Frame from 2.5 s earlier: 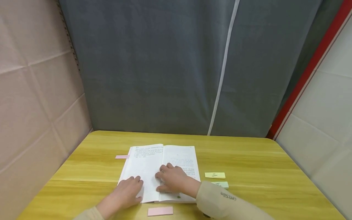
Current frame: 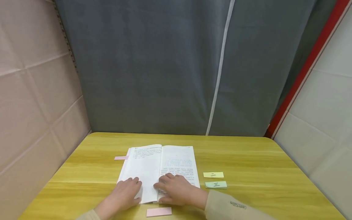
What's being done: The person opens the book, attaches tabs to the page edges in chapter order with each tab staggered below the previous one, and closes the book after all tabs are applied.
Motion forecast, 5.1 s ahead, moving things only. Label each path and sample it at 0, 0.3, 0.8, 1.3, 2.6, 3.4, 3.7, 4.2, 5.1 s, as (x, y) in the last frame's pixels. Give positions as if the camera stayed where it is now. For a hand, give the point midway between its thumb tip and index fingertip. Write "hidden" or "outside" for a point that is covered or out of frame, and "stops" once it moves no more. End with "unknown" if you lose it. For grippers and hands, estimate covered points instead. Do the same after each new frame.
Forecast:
yellow sticky note pad: (213, 175) (213, 175) (213, 175) (213, 175) (213, 175) (212, 176) (212, 176) (212, 177) (204, 170)
marked yellow sticky tab: (213, 175) (213, 175) (213, 175) (213, 175) (213, 175) (212, 176) (212, 176) (212, 177) (205, 170)
left hand: (138, 197) (138, 192) (148, 188) (174, 184) (204, 178) (206, 180) (206, 179) (205, 179) (197, 175)
right hand: (155, 196) (159, 199) (176, 198) (200, 183) (213, 178) (212, 178) (212, 179) (212, 179) (209, 173)

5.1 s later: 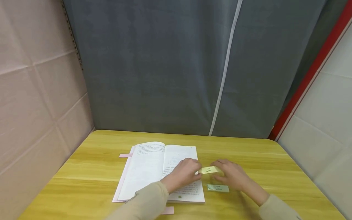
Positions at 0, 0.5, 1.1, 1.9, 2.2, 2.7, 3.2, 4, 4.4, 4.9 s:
yellow sticky note pad: (208, 170) (198, 176) (190, 183) (187, 188) (187, 190) (187, 193) (192, 203) (195, 214) stops
marked yellow sticky tab: (208, 170) (198, 175) (190, 183) (187, 188) (187, 189) (188, 191) (198, 176) (202, 167) (202, 165) (202, 160)
left hand: (200, 175) (189, 181) (180, 188) (179, 193) (179, 193) (179, 193) (182, 206) (182, 217) (183, 215) (186, 189)
right hand: (212, 173) (205, 178) (198, 185) (196, 189) (196, 191) (198, 194) (209, 180) (211, 170) (211, 167) (210, 162)

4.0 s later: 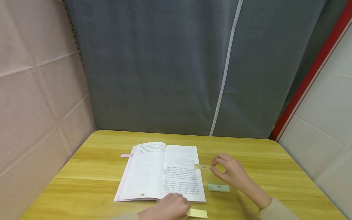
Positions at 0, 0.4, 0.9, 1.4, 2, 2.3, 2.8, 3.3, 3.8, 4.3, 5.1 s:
marked yellow sticky tab: (203, 167) (203, 165) (203, 160) (203, 167) (202, 169) (203, 169) (205, 171) stops
left hand: (183, 216) (184, 215) (187, 189) (188, 177) (193, 180) (195, 183) (198, 183) (198, 183) (199, 185) (200, 184) (195, 177)
right hand: (212, 170) (211, 167) (211, 161) (209, 165) (210, 167) (210, 168) (211, 169) (212, 170) (213, 171) (212, 172) (210, 161)

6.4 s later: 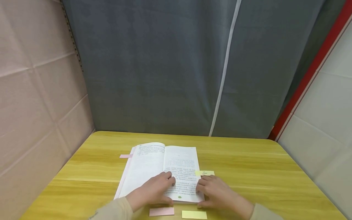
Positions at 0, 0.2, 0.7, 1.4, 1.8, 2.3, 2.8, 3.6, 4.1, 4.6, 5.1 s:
marked yellow sticky tab: (205, 173) (205, 173) (202, 174) (129, 145) (125, 168) (122, 170) stops
left hand: (173, 198) (172, 196) (169, 193) (161, 185) (165, 193) (171, 197) (170, 196) (172, 190) (164, 188) (172, 197) (172, 196)

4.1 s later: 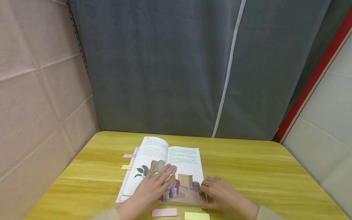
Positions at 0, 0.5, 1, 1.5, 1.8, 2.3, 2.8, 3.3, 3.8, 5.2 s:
left hand: (167, 188) (174, 197) (174, 196) (170, 191) (167, 185) (172, 195) (172, 194) (173, 188) (166, 192) (172, 189)

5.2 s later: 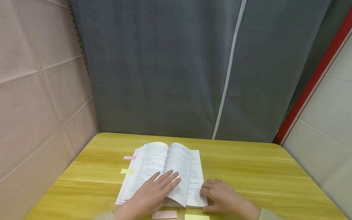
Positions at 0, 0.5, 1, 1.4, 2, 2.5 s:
left hand: (172, 191) (163, 188) (161, 192) (172, 202) (172, 198) (170, 195)

